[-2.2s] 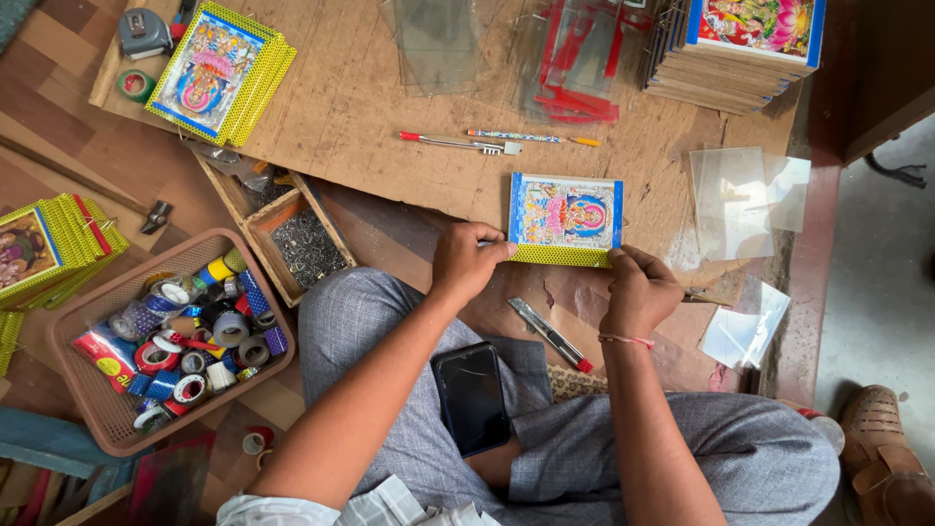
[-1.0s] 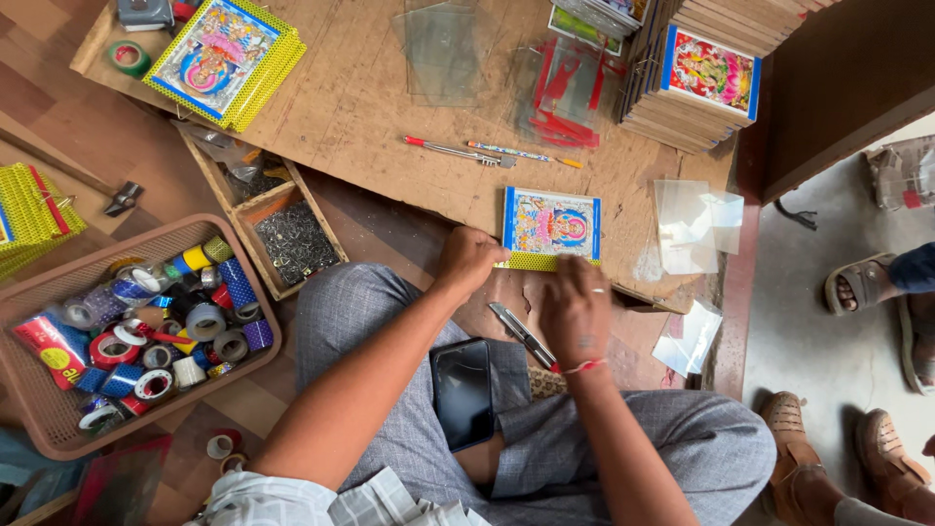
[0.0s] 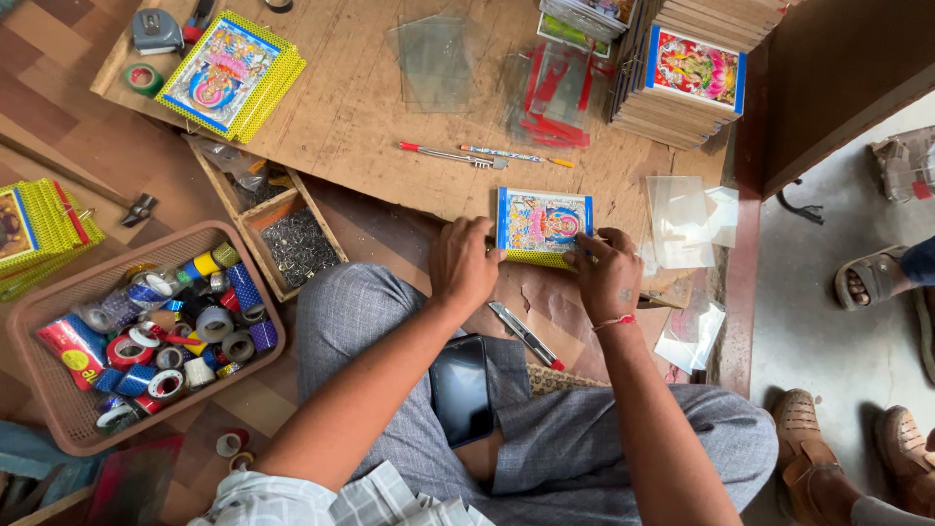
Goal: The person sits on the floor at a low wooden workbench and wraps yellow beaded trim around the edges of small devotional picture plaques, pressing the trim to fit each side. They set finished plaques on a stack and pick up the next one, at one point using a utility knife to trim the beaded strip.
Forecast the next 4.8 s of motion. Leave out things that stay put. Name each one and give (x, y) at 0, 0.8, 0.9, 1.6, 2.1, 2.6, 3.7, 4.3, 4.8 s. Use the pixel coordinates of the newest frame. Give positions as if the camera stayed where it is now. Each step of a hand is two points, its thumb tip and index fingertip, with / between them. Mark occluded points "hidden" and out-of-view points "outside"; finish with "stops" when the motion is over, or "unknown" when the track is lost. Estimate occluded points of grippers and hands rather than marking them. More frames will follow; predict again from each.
small blue-bordered devotional picture plaque: (545, 226) (545, 229) (543, 230) (560, 229) (556, 236) (559, 240) (539, 234) (557, 241) (548, 234)
left hand: (501, 254)/(488, 232) (517, 263)/(518, 208) (517, 263)/(519, 210) (537, 269)/(522, 228) (549, 218)/(536, 206) (536, 209)/(537, 210) (531, 189)/(518, 169) (561, 239)/(580, 224) (589, 251)/(593, 244)
right hand: (571, 254)/(580, 236) (571, 262)/(573, 243) (572, 263)/(573, 244) (548, 254)/(550, 249) (577, 244)/(584, 239) (604, 243)/(605, 247) (566, 234)/(562, 217) (621, 249)/(619, 235) (617, 249)/(607, 240)

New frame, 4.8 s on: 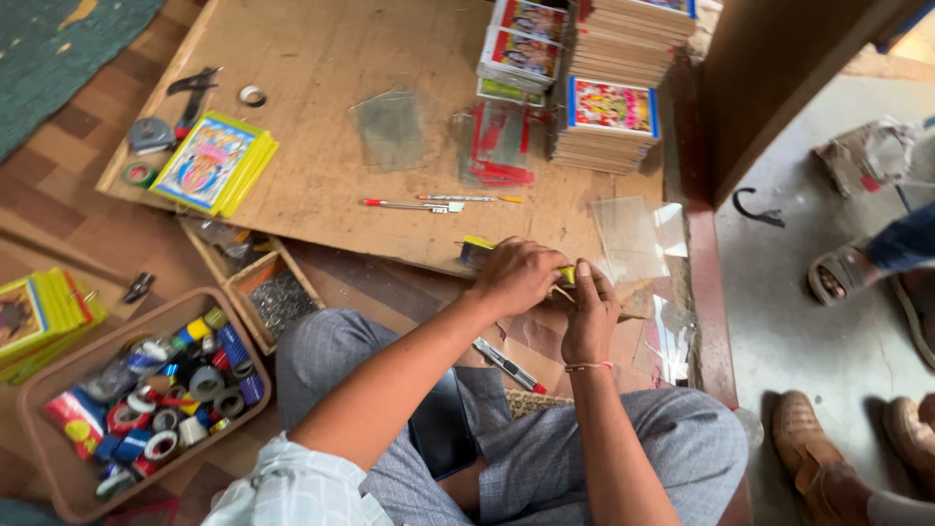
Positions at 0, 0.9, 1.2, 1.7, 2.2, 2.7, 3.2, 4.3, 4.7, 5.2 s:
small blue-bordered devotional picture plaque: (519, 266) (507, 259) (508, 263) (509, 261) (539, 276) (520, 263) stops
roll of yellow patterned trim tape: hidden hidden hidden hidden (547, 343) (536, 326) (502, 322) hidden hidden hidden
left hand: (557, 276)/(560, 269) (498, 243)/(490, 228) (493, 257)/(478, 232) (489, 248)/(486, 229) (518, 298)/(520, 302) (517, 316)/(503, 305) (498, 338)/(497, 329) (481, 301)/(475, 297) stops
right hand: (585, 271)/(576, 264) (529, 263)/(533, 240) (530, 258)/(524, 243) (533, 260)/(523, 241) (557, 286)/(551, 288) (540, 293)/(531, 294) (533, 291)/(534, 299) (539, 317)/(543, 311) stops

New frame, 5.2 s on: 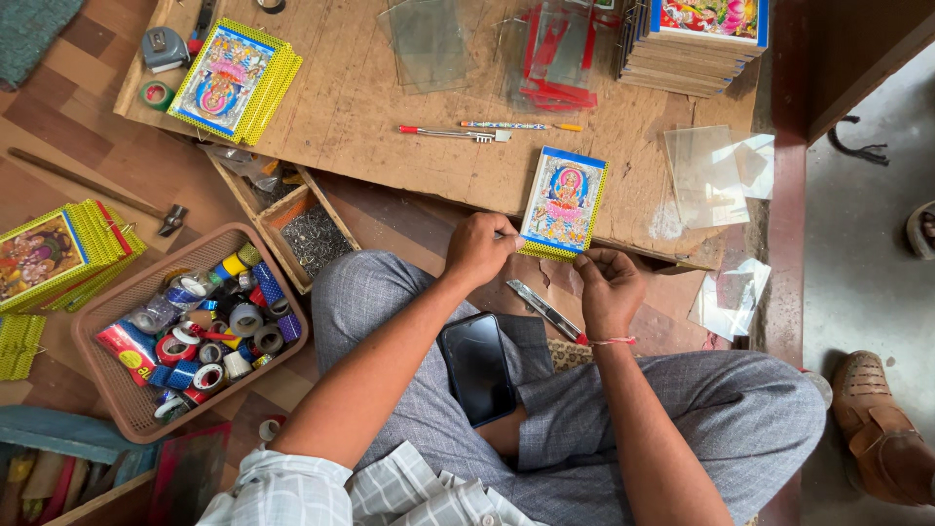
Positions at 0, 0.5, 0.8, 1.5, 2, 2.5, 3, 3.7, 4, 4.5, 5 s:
small blue-bordered devotional picture plaque: (562, 203) (562, 203) (567, 203) (606, 187) (580, 204) (573, 204) (565, 199) (563, 188) (562, 188) (574, 178) (558, 207)
roll of yellow patterned trim tape: hidden hidden hidden (592, 254) (604, 237) (618, 217) hidden hidden hidden hidden (574, 265)
left hand: (520, 241)/(512, 241) (524, 243)/(517, 244) (521, 241)/(521, 244) (555, 243)/(545, 225) (573, 184)/(569, 183) (556, 173)/(554, 180) (559, 162)/(559, 174) (556, 175)/(553, 157) (554, 174)/(548, 163) (549, 161)/(539, 151) (517, 210)/(517, 218)
right hand: (582, 256)/(585, 256) (589, 247)/(594, 239) (539, 239)/(595, 236) (610, 230)/(616, 230) (604, 203)/(599, 191) (607, 190)/(609, 190) (591, 196)/(596, 178) (592, 182)/(586, 170) (597, 184)/(592, 171) (617, 176)/(620, 160) (598, 236)/(592, 236)

